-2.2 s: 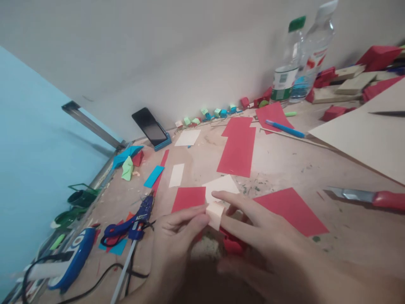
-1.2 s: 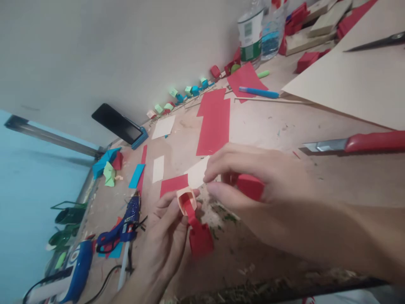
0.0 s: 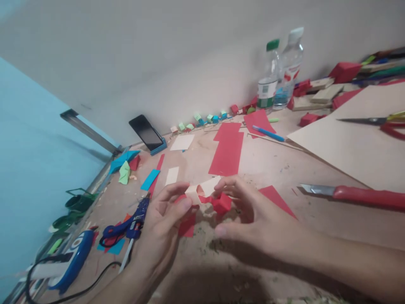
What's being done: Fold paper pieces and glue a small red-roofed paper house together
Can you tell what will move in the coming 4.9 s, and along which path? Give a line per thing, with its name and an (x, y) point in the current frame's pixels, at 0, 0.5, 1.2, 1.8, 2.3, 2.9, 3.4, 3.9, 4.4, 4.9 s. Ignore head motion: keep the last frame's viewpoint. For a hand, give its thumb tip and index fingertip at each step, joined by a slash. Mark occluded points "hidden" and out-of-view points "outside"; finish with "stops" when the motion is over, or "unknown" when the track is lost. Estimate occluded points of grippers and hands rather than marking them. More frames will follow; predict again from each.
small cream and red paper house: (206, 199) (216, 202) (213, 218) (219, 228) (220, 233) (220, 233) (206, 213) (209, 200) (215, 210) (213, 207)
left hand: (195, 198)/(189, 186) (203, 205)/(199, 194) (203, 207)/(204, 196) (211, 215)/(212, 207) (214, 223)/(215, 211) (213, 222)/(216, 212) (198, 204)/(197, 195) (197, 201)/(195, 191) (207, 214)/(210, 205) (206, 208)/(206, 197)
right hand: (215, 226)/(217, 196) (220, 214)/(211, 192) (223, 221)/(214, 224) (230, 232)/(236, 247) (219, 229)/(225, 247) (223, 221)/(231, 244) (220, 207)/(218, 197) (219, 213)/(215, 201) (220, 222)/(204, 213) (216, 214)/(217, 206)

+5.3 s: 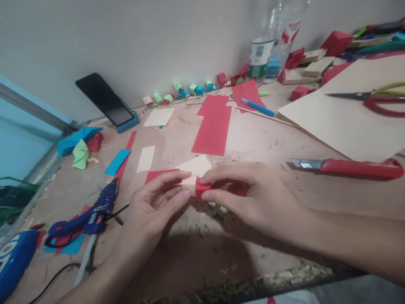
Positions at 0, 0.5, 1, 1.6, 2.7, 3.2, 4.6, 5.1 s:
small cream and red paper house: (196, 187) (198, 187) (198, 186) (196, 184) (198, 184) (199, 187) (196, 182) (153, 156)
left hand: (192, 188)/(190, 176) (193, 190)/(194, 179) (194, 189)/(196, 178) (191, 187)/(193, 174) (200, 199)/(192, 182) (197, 196)/(195, 182) (189, 199)/(191, 185) (121, 151)/(116, 144)
right hand: (204, 190)/(198, 191) (207, 185)/(200, 187) (205, 188)/(200, 186) (203, 191)/(199, 177) (200, 194)/(190, 176) (200, 195)/(192, 182) (204, 186)/(200, 179) (207, 185)/(201, 183)

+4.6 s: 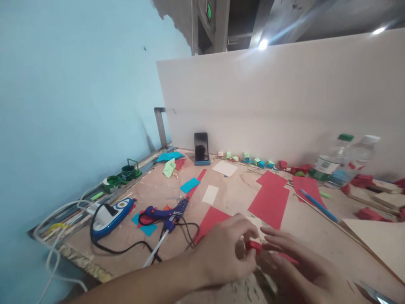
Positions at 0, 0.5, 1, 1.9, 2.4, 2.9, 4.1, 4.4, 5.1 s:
small cream and red paper house: (252, 243) (218, 199) stops
blue paper strip: (190, 185) (190, 185) (197, 183) (265, 241) (265, 244) (266, 245) (261, 246) (268, 248) (271, 235)
left hand: (252, 255)/(259, 244) (201, 185)/(199, 178) (198, 186)/(197, 180) (263, 242)/(271, 221) (267, 252)/(273, 257) (266, 249)/(263, 269) (260, 251)/(255, 266) (260, 252)/(256, 270) (263, 239)/(251, 256)

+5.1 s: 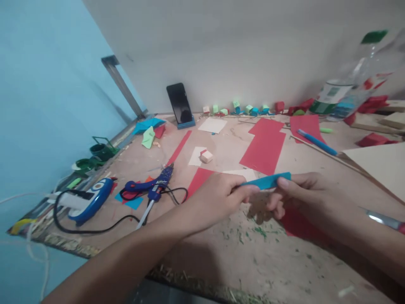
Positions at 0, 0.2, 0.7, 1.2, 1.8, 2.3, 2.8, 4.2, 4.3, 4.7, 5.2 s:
blue paper strip: (266, 182) (270, 179) (266, 185) (257, 190) (260, 187) (262, 187) (253, 188) (249, 192) (251, 194) (257, 192) (257, 193)
dark blue hot glue gun: (155, 186) (155, 186) (157, 183) (139, 166) (138, 169) stops
left hand: (257, 187)/(243, 206) (252, 171)/(235, 192) (142, 190)/(150, 184) (117, 169)/(125, 168) (131, 166)/(143, 162) (256, 195)/(242, 212) (244, 193)/(232, 209) (237, 187)/(245, 186) (236, 186)/(245, 184) (242, 194)/(243, 193) (246, 201)/(248, 193)
right hand: (271, 179)/(268, 205) (277, 174)/(273, 198) (270, 180)/(268, 205) (263, 181)/(262, 209) (266, 177)/(265, 204) (261, 189)/(263, 204) (262, 188)/(258, 206) (259, 191)/(254, 185) (258, 196)/(253, 184) (261, 189)/(256, 188) (261, 188)/(256, 187)

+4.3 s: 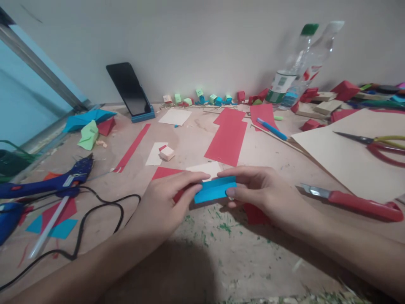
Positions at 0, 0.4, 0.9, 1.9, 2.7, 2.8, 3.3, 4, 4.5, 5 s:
blue paper strip: (215, 189) (219, 187) (219, 188) (217, 191) (217, 190) (218, 190) (217, 188) (215, 193) (212, 195) (213, 198)
left hand: (198, 183)/(208, 179) (204, 191)/(204, 190) (210, 198)/(210, 189) (211, 193)/(213, 192) (212, 194)/(216, 199) (213, 195)/(217, 197) (212, 190)/(212, 196) (209, 184)/(209, 188) (210, 189)/(211, 188) (208, 188)/(208, 208)
right hand: (220, 192)/(216, 178) (221, 184)/(218, 182) (222, 182)/(218, 181) (217, 197)/(207, 195) (216, 202)/(220, 208) (216, 200)/(220, 206) (216, 191)/(216, 204) (221, 189)/(211, 189) (214, 193)/(216, 203) (213, 198)/(225, 217)

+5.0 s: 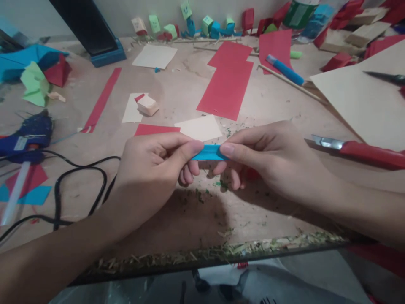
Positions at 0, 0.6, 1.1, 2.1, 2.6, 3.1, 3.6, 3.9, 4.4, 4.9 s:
blue paper strip: (209, 153) (212, 150) (213, 148) (217, 155) (213, 161) (216, 151) (213, 149) (211, 153) (222, 156) (218, 159)
left hand: (203, 142)/(204, 166) (213, 165)/(216, 154) (204, 150)/(207, 153) (203, 152)/(209, 162) (206, 158)/(206, 172) (208, 151)/(213, 171) (201, 147)/(206, 167) (201, 151)/(206, 166) (206, 157)/(210, 172) (203, 157)/(202, 172)
right hand: (209, 152)/(225, 173) (209, 147)/(219, 168) (215, 149)/(209, 162) (217, 159)/(207, 158) (220, 156)/(222, 176) (225, 148)/(208, 160) (224, 149)/(208, 156) (220, 150)/(212, 162) (220, 159)/(211, 168) (216, 163)/(210, 170)

